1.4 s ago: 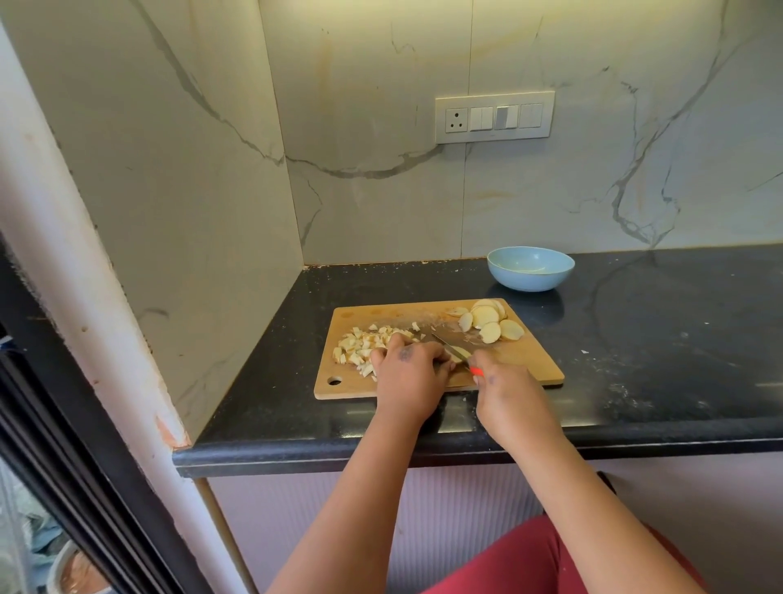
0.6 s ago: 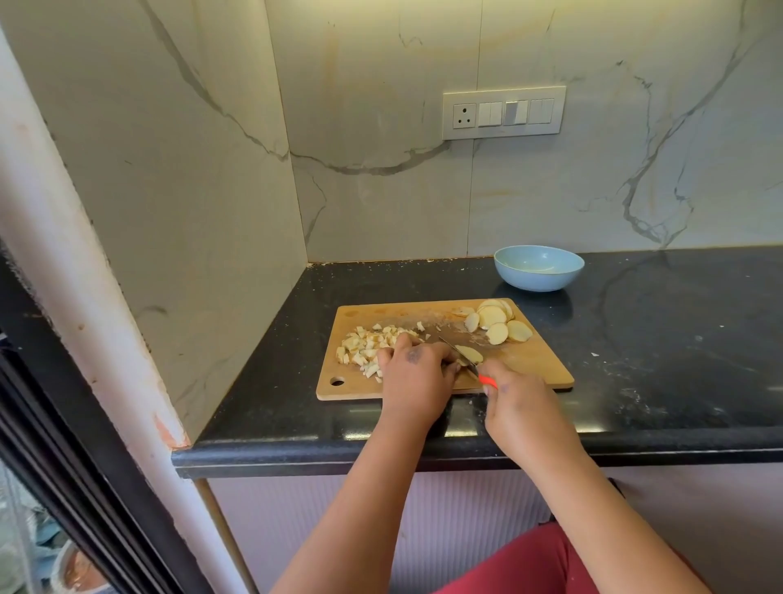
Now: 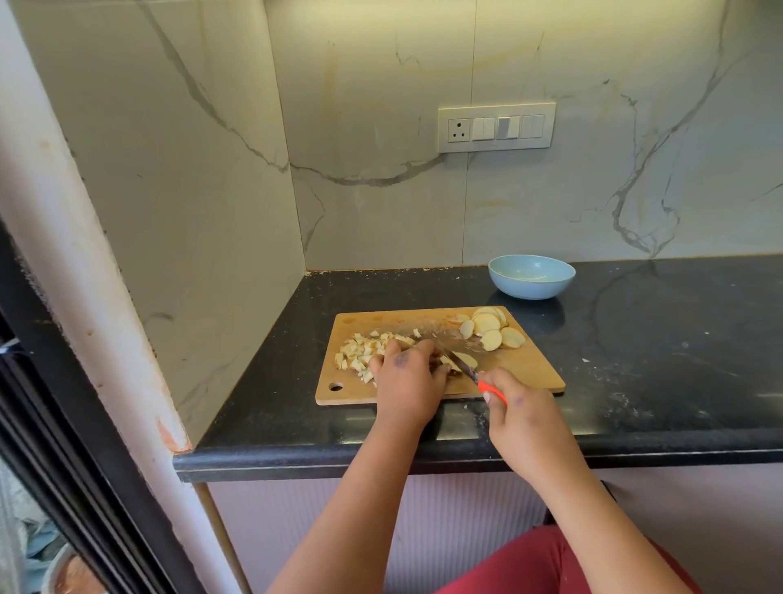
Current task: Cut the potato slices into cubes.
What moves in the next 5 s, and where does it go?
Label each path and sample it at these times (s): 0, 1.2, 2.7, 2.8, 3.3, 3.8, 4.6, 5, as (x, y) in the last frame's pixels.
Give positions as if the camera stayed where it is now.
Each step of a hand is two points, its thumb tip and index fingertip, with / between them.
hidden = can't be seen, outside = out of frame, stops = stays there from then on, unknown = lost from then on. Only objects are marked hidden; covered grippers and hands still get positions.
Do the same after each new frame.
small knife with orange-red handle: (475, 378) (507, 332) (503, 378) (503, 379) (494, 379) (494, 381) (492, 386) (486, 377)
left hand: (444, 356)/(436, 346) (437, 357)/(430, 356) (469, 367)/(459, 366) (469, 368)/(459, 367) (470, 366)/(462, 360) (467, 364)/(451, 366) (469, 364)/(457, 336) (466, 364)/(454, 350)
right hand: (488, 391)/(476, 379) (514, 335)/(508, 329) (512, 387)/(504, 385) (513, 386)/(505, 385) (510, 390)/(495, 384) (506, 389)/(497, 385) (503, 396)/(490, 392) (496, 387)/(484, 378)

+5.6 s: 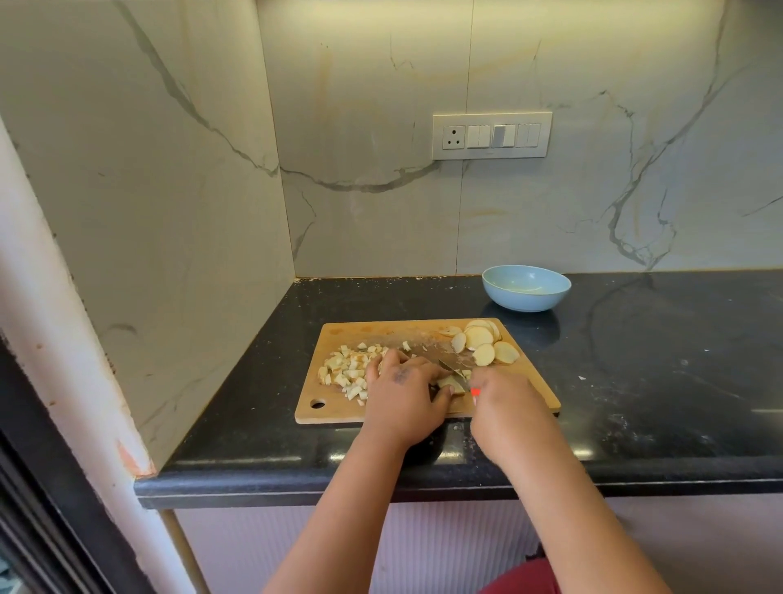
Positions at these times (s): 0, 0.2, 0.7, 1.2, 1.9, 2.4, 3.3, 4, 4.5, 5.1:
small knife with orange-red handle: (467, 385) (495, 401) (485, 401) (465, 393) (482, 410) (470, 408) (503, 349) (505, 350) (507, 338) (496, 340)
left hand: (452, 380)/(445, 369) (453, 380)/(445, 369) (447, 378)/(442, 365) (454, 378)/(441, 371) (444, 372)/(434, 362) (442, 375)/(435, 375) (423, 372)/(441, 355) (429, 343)/(420, 354) (376, 308)/(375, 318) (396, 339)/(394, 339)
right hand: (488, 401)/(469, 396) (517, 408)/(498, 399) (498, 411)/(484, 406) (485, 415)/(465, 402) (493, 422)/(479, 417) (489, 425)/(467, 414) (511, 359)/(503, 346) (515, 360)/(506, 347) (515, 347)/(509, 337) (505, 353)/(497, 341)

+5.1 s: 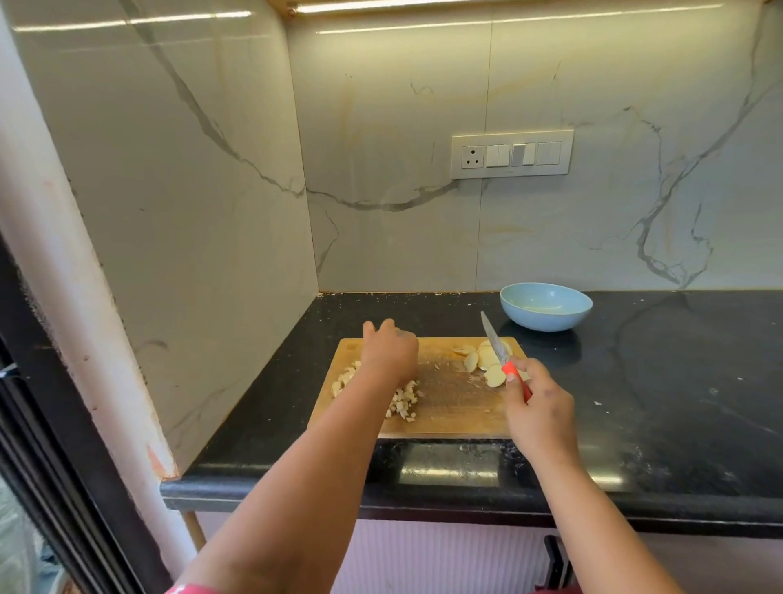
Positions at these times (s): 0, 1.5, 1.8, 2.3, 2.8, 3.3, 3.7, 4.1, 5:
small knife with orange-red handle: (505, 361) (522, 384) (495, 417) (484, 422) (481, 430) (500, 429) (546, 402) (520, 394) (519, 386)
oval potato slice: (471, 361) (455, 404) (456, 405) (458, 403) (456, 406) (458, 405) (464, 405) (466, 402) (474, 403)
left hand: (408, 356)/(407, 356) (438, 388)/(441, 383) (441, 410)/(452, 404) (441, 409)/(449, 400) (437, 411)/(451, 404) (437, 412)/(450, 408) (469, 406)/(448, 405) (448, 391)/(452, 385) (468, 404)/(458, 407)
right hand: (514, 375)/(507, 362) (528, 394)/(521, 385) (506, 425)/(494, 422) (520, 431)/(505, 412) (501, 443)/(487, 440) (526, 430)/(513, 416) (557, 405)/(546, 401) (527, 407)/(520, 396) (527, 397)/(518, 386)

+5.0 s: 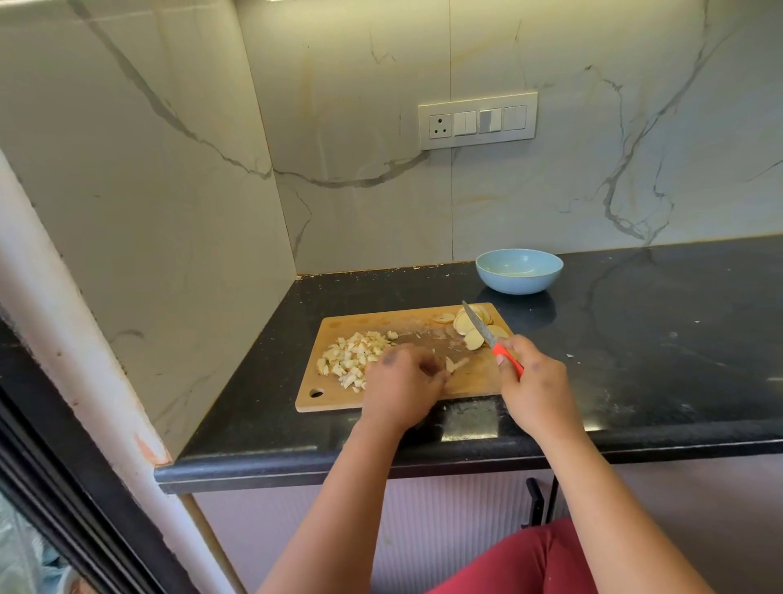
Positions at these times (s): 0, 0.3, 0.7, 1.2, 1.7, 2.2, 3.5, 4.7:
small knife with orange-red handle: (495, 345) (495, 346) (494, 346) (471, 364) (485, 364) (469, 384) (453, 384) (487, 333)
oval potato slice: (454, 365) (444, 363) (446, 358) (433, 356) (438, 359) (434, 362) (444, 358) hidden
left hand: (449, 367)/(440, 371) (436, 354)/(424, 363) (446, 355)/(430, 354) (449, 353)/(433, 330) (441, 356)/(438, 348) (440, 357)/(438, 356) (422, 355)/(421, 356) (472, 375)/(475, 355)
right hand: (503, 354)/(495, 345) (503, 356)/(495, 345) (501, 357)/(494, 342) (481, 370)/(473, 365) (492, 371)/(482, 365) (483, 392)/(468, 385) (463, 392)/(451, 378) (494, 340)/(488, 332)

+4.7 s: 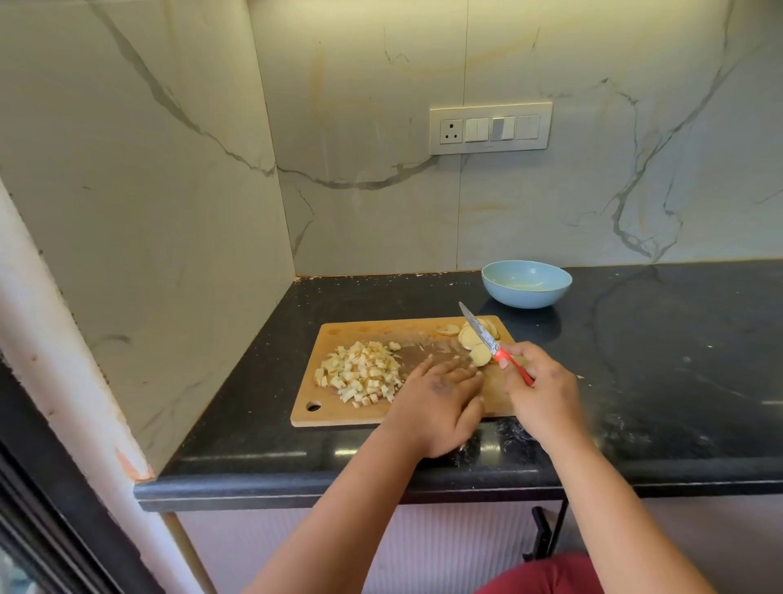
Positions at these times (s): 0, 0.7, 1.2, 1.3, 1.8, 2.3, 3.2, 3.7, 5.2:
small knife with orange-red handle: (497, 350) (488, 344) (484, 340) (487, 340) (491, 338) (493, 338) (499, 398) (480, 410) (470, 408)
small potato end slice: (449, 329) (449, 329) (449, 329) (449, 329) (453, 328) (453, 344) (451, 382) (449, 383) (439, 386)
left hand: (482, 397)/(482, 373) (423, 326)/(412, 303) (419, 346)/(424, 349) (402, 337)/(405, 339) (436, 333)/(448, 320) (440, 325)/(446, 322) (452, 382)/(447, 375) (434, 389)/(442, 387) (421, 386)/(434, 383)
right hand: (504, 358)/(497, 350) (496, 355)/(492, 342) (491, 349)/(487, 338) (494, 349)/(490, 337) (497, 344)/(493, 335) (497, 347)/(494, 335) (509, 414)/(496, 395) (488, 426)/(478, 413) (482, 423)/(469, 400)

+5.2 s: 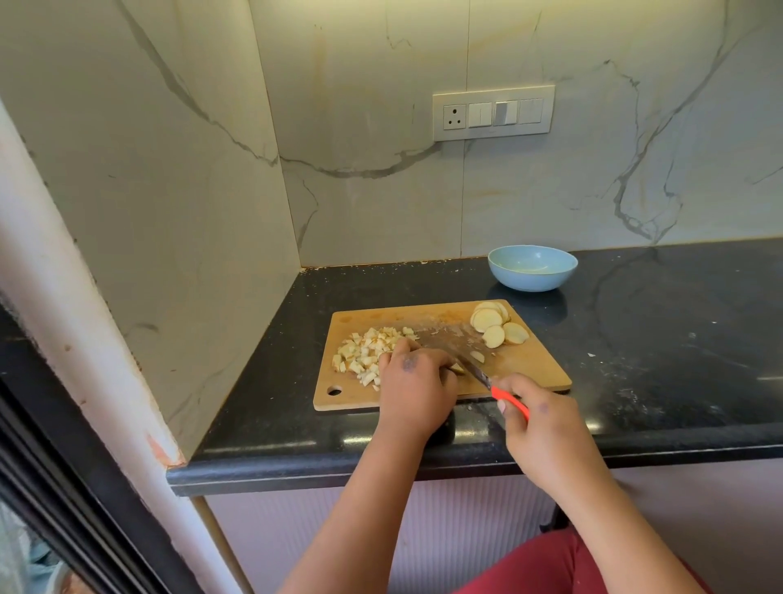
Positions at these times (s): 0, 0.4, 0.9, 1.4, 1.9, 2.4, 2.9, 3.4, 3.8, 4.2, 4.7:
small knife with orange-red handle: (489, 386) (474, 384) (535, 371) (523, 331) (522, 331) (530, 329) (533, 328) (519, 339) (499, 379) (484, 373) (497, 378)
left hand: (439, 368)/(450, 365) (441, 368)/(451, 368) (462, 368)/(449, 372) (493, 395)/(500, 386) (464, 356)/(476, 359) (495, 343)/(449, 352) (472, 345)/(470, 343) (471, 358)/(460, 329) (462, 355)/(457, 352) (462, 350)/(456, 351) (451, 353)/(445, 327)
right hand: (502, 399)/(488, 379) (490, 403)/(471, 388) (547, 382)/(537, 372) (531, 341)/(522, 327) (528, 342)/(520, 328) (534, 340)/(527, 325) (540, 337)/(534, 324) (528, 351)/(516, 339) (508, 387)/(495, 376) (502, 382)/(486, 383) (508, 390)/(499, 384)

